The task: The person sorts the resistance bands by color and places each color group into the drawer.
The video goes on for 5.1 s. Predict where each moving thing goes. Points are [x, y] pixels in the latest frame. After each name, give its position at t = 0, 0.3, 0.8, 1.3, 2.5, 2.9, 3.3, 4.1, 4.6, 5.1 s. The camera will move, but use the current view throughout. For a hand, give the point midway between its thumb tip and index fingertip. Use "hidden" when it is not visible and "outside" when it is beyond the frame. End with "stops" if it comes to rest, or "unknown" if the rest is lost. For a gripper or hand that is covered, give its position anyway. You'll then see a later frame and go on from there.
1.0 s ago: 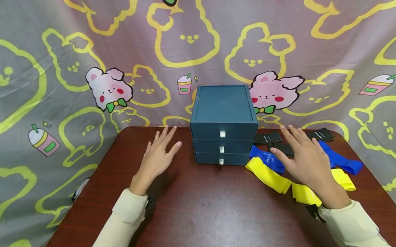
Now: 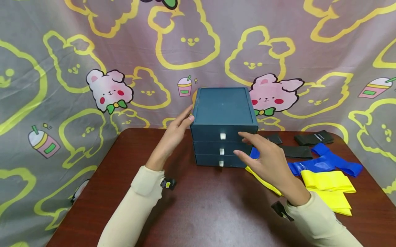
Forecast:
teal plastic drawer with white handle: [224, 133] [224, 133] [223, 133] [222, 133] [223, 144] [224, 151] [224, 154] stops
right hand: [238, 144] [229, 141] [221, 138] [220, 138] [220, 156] [219, 167] [219, 173] [219, 174] [232, 177] [270, 182]

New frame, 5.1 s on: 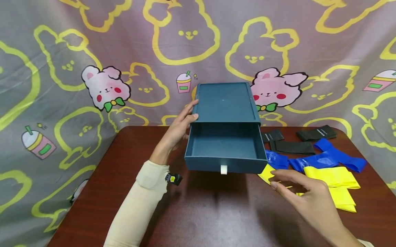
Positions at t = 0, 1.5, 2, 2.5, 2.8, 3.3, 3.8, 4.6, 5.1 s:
yellow resistance band: [268, 174] [268, 174] [268, 174] [274, 180] [274, 180] [274, 178] [277, 172] [296, 146] [297, 125]
right hand: [273, 181] [282, 176] [283, 177] [280, 178] [279, 177] [280, 176] [283, 167] [302, 135] [307, 112]

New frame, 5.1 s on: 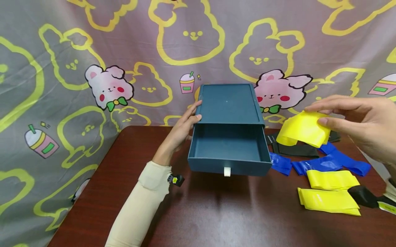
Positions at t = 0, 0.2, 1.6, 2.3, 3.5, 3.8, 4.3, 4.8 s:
yellow resistance band: [303, 128] [295, 126] [213, 142] [222, 148] stops
right hand: [313, 115] [304, 110] [211, 129] [230, 138] [258, 131] [274, 133] [300, 143] [310, 158]

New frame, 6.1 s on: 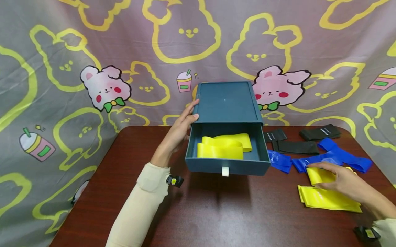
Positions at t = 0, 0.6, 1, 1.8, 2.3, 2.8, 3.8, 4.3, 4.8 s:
yellow resistance band: [325, 176] [323, 175] [324, 175] [327, 170] [317, 165] [305, 154] [299, 122] [277, 114] [235, 121]
right hand: [310, 177] [308, 177] [310, 176] [320, 161] [318, 153] [314, 142] [310, 107] [289, 96] [239, 105]

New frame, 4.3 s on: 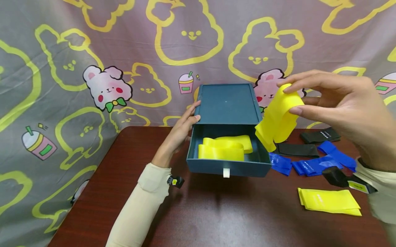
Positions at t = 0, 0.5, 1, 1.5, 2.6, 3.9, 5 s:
yellow resistance band: [279, 117] [237, 123] [210, 128] [204, 136] [230, 146] stops
right hand: [291, 99] [241, 106] [209, 113] [206, 124] [248, 141] [293, 157] [299, 189]

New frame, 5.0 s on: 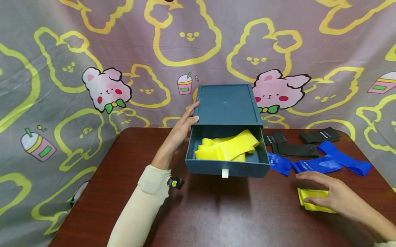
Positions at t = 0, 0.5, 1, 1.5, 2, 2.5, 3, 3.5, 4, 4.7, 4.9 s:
yellow resistance band: [316, 198] [316, 198] [315, 197] [312, 196] [311, 195] [313, 194] [315, 196] [297, 181] [298, 171] [285, 178] [284, 184]
right hand: [299, 189] [300, 200] [299, 199] [297, 199] [298, 199] [301, 193] [302, 184] [307, 170] [311, 152] [304, 154] [295, 163]

